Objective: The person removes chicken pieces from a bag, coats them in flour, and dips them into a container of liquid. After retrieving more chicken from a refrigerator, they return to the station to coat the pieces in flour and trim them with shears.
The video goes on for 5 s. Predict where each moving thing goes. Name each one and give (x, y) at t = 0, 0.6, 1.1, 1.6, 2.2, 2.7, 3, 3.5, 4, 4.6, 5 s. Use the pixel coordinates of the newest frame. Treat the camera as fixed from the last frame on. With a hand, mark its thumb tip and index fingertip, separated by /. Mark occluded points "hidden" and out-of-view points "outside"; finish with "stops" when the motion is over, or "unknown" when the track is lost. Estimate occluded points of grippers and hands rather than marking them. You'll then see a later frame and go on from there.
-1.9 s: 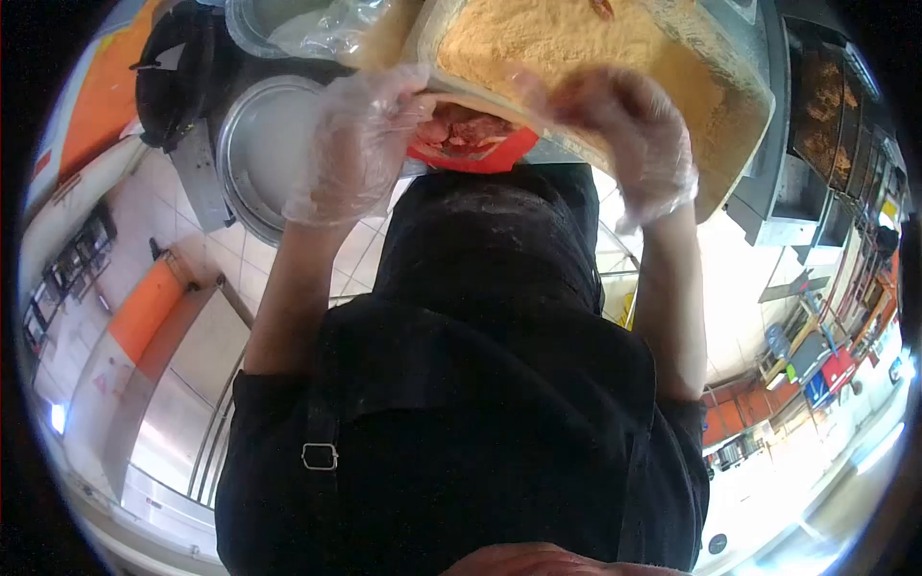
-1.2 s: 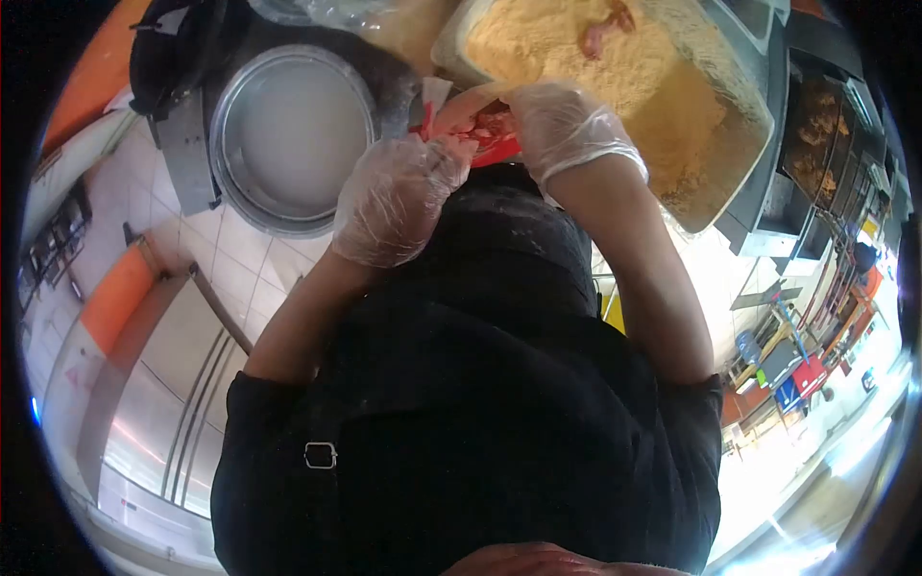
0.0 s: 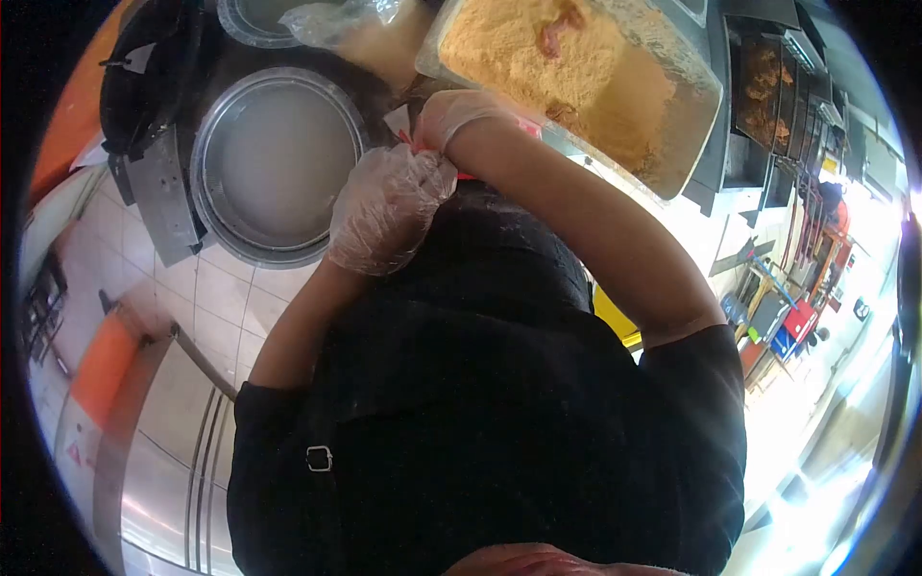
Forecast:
red and clear plastic bag of chicken: (429, 135) (423, 138) (470, 119) (475, 118) (431, 128) (454, 132) (448, 125) (453, 120) (445, 118) (457, 125) (469, 116)
small rounded raw chicken piece: hidden hidden (580, 269) (598, 144) (601, 45) stops
left hand: (432, 191)/(451, 175) (432, 190)/(448, 174) (431, 167)/(441, 157) (427, 155)/(446, 140) (423, 181)/(447, 157) (436, 179)/(455, 163) (427, 162)/(453, 147) (438, 169)/(459, 156) (443, 170)/(462, 158) (432, 169)/(443, 160) (457, 169)/(463, 167)
right hand: (423, 149)/(439, 134) (430, 144)/(439, 127) (630, 241)/(606, 192) (677, 159)/(672, 115) (465, 135)/(457, 128) (463, 138)/(460, 128) (474, 139)/(464, 123) (449, 131)/(444, 127) (463, 134)/(459, 124) (455, 150)/(458, 144) (452, 132)/(454, 127)

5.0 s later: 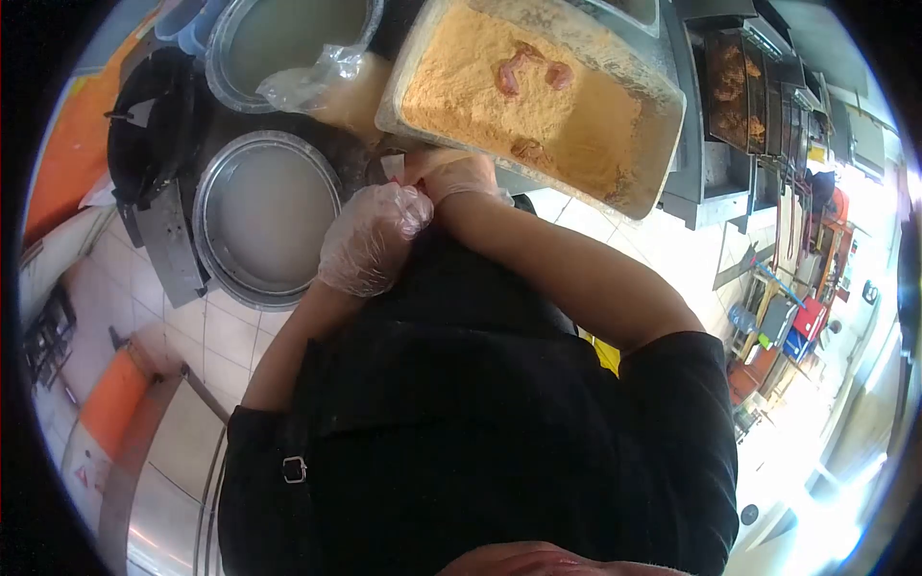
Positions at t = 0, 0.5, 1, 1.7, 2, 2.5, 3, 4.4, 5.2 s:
red and clear plastic bag of chicken: (418, 167) (431, 175) (447, 171) (442, 166) (445, 169) (446, 165) (418, 151) (406, 162) (446, 178)
small flour-dusted chicken piece: (526, 150) (526, 150) (526, 150) (525, 146) (531, 140) (567, 150) (598, 160) stops
left hand: (412, 216)/(417, 214) (396, 199)/(409, 194) (403, 196)/(402, 193) (397, 187)/(402, 183) (396, 188)/(401, 184) (395, 181)/(398, 179) (404, 191)/(407, 188) (405, 215)/(415, 217) (411, 201)/(429, 194)
right hand: (417, 180)/(420, 175) (470, 180)/(472, 168) (650, 170)/(641, 146) (553, 146)/(541, 142) (545, 133)/(548, 136) (536, 133)/(529, 133) (435, 185)/(422, 173) (393, 192)/(393, 184) (491, 200)/(488, 170)

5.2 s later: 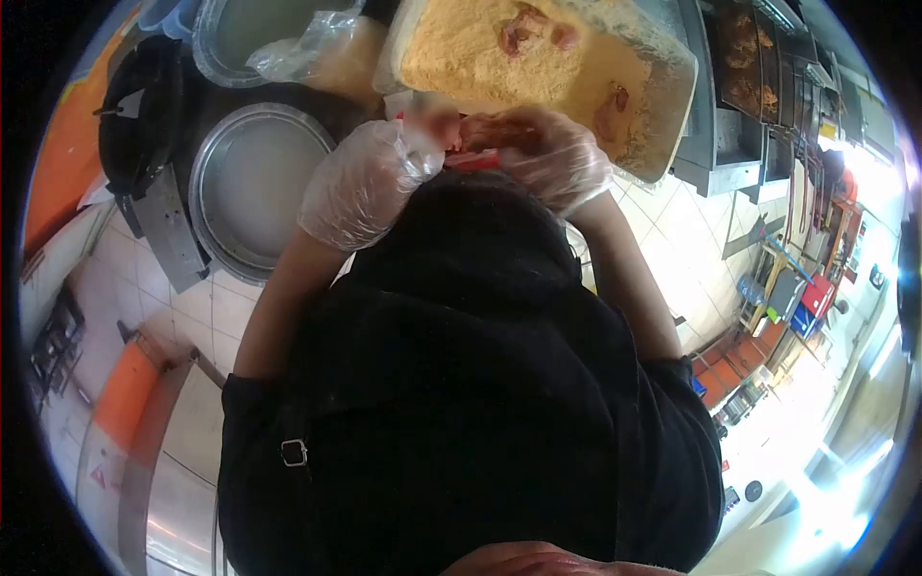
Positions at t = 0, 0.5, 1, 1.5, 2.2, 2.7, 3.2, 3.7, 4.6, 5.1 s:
red and clear plastic bag of chicken: (449, 137) (461, 141) (457, 141) (451, 138) (412, 132) (396, 138) (394, 135) (397, 134) (463, 128) (463, 128)
ragged raw chicken piece: (497, 134) (564, 102) (673, 123) (652, 127) (633, 116) stops
plump pink raw chicken piece: hidden hidden hidden hidden hidden hidden hidden hidden (512, 43) (557, 46)
raw chicken piece with yellowish skin: hidden hidden hidden hidden hidden hidden hidden hidden (503, 77) (525, 64)
left hand: (413, 163)/(432, 155) (423, 164)/(435, 161) (423, 161)/(428, 159) (421, 162)/(426, 159) (404, 171)/(418, 154) (389, 197)/(407, 183) (386, 188)/(403, 177) (394, 187)/(404, 180) (449, 149)/(445, 116) (522, 72)/(511, 60)
right hand: (498, 160)/(495, 129) (612, 107)/(579, 95) (658, 120)/(661, 117) (646, 125)/(645, 123) (428, 150)/(410, 143) (408, 148)/(414, 134) (405, 154)/(413, 141) (404, 153)/(415, 139) (536, 91)/(538, 42) (522, 66)/(525, 38)

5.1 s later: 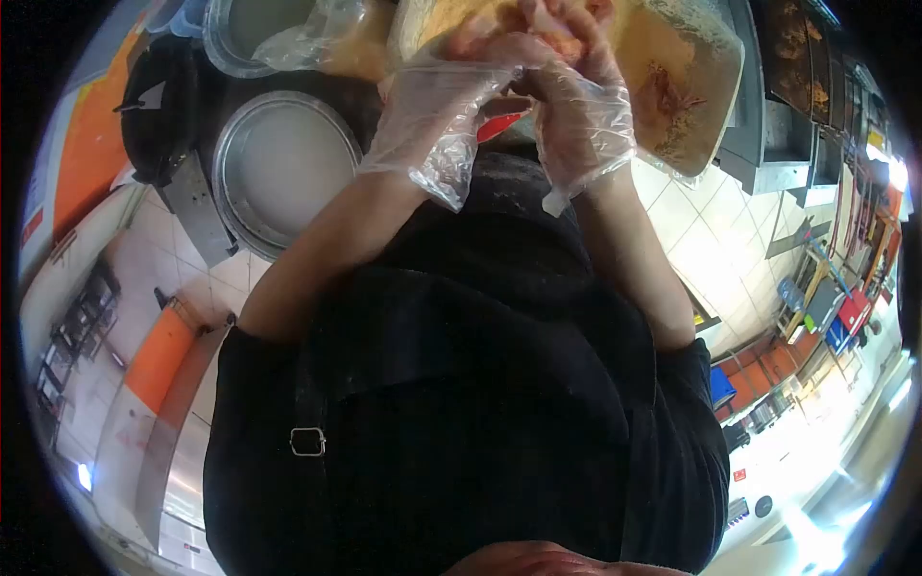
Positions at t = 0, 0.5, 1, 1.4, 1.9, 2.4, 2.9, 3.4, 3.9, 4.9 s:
plump pink raw chicken piece: (555, 22) (578, 41) (551, 14) (472, 33) stops
raw chicken piece with yellowish skin: (530, 43) (517, 52) (434, 37) (431, 49) (466, 58) (519, 80) (521, 53) (518, 48) (507, 75) (502, 128)
left hand: (520, 53)/(516, 40) (468, 32)/(484, 24) (391, 33)/(410, 17) (387, 51)/(402, 26) (434, 32)/(436, 21) (454, 49)/(463, 38) (440, 60)/(461, 34) (425, 56)/(460, 21) (495, 86)/(496, 30) (492, 134)/(501, 96)
right hand: (526, 46)/(533, 13) (627, 16)/outside (607, 16)/(582, 2) (520, 50)/(533, 12) (474, 73)/(472, 41) (538, 65)/(499, 40) (526, 54)/(522, 15) (562, 29)/(545, 14) (541, 34)/(517, 17) (515, 131)/(502, 86)

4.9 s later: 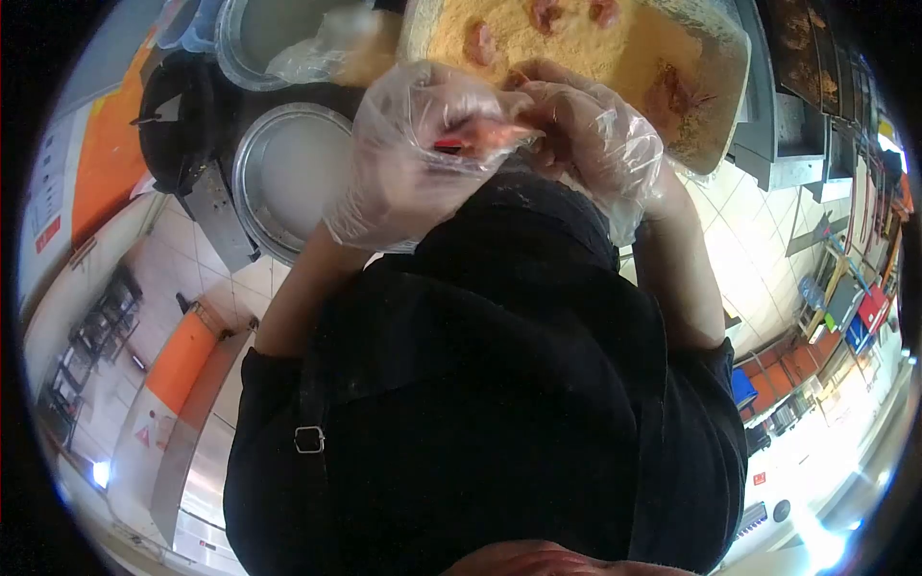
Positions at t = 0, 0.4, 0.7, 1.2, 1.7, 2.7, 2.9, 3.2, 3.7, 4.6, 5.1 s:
red and clear plastic bag of chicken: (472, 124) (472, 124) (472, 124) (472, 124) (472, 124) (472, 124) (472, 124) (472, 124) (472, 124) (425, 125) (430, 123)
raw chicken piece with yellowish skin: (504, 135) (523, 188) (518, 209) (514, 239) (514, 178) (473, 165) (486, 160) (514, 166) (583, 152) hidden hidden
left hand: (496, 141)/(500, 105) (503, 181)/(517, 155) (487, 209)/(501, 181) (491, 241)/(508, 188) (453, 148)/(477, 103) (464, 181)/(470, 161) (474, 166)/(474, 144) (491, 157)/(495, 146) (417, 136)/(428, 113) (409, 178)/(426, 161) (401, 191)/(422, 174)
right hand: (518, 137)/(503, 94) (518, 129)/(501, 129) (517, 136)/(496, 160) (520, 170)/(493, 180) (536, 197)/(507, 128) (511, 159)/(490, 122) (518, 163)/(506, 124) (561, 161)/(544, 114) (589, 155)/(579, 120) (440, 154)/(432, 149) (431, 140)/(434, 137)

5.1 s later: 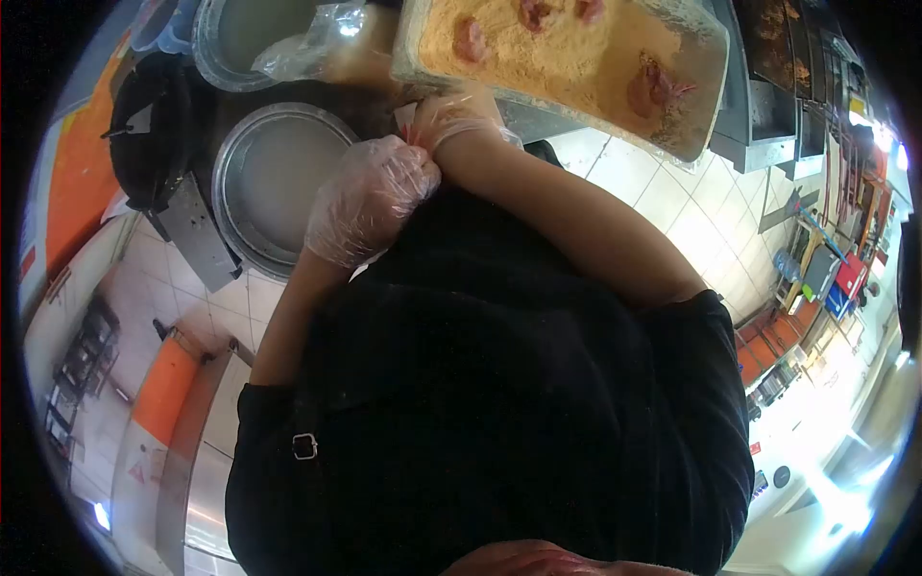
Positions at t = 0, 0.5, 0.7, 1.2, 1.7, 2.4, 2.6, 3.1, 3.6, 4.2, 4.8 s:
plump pink raw chicken piece: (470, 40) (470, 40) (470, 40) (470, 40) (470, 40) (470, 40) (470, 40) (470, 40) (481, 35) (497, 29) (488, 9)
left hand: (409, 189)/(432, 170) (407, 174)/(428, 159) (403, 160)/(412, 155) (496, 40)/(486, 34) (491, 37)/(480, 23) (489, 37)/(481, 31) (462, 48)/(460, 45) (420, 65)/(415, 63) (475, 43)/(464, 37) (503, 23)/(499, 18) outside
right hand: (428, 138)/(429, 134) (431, 135)/(430, 134) (418, 144)/(421, 140) (407, 153)/(418, 154) (390, 151)/(393, 151) (384, 139)/(391, 141) (391, 142)/(393, 143) (394, 145)/(389, 140) (398, 145)/(396, 145) (336, 136)/(327, 138) (335, 137)/(324, 137)

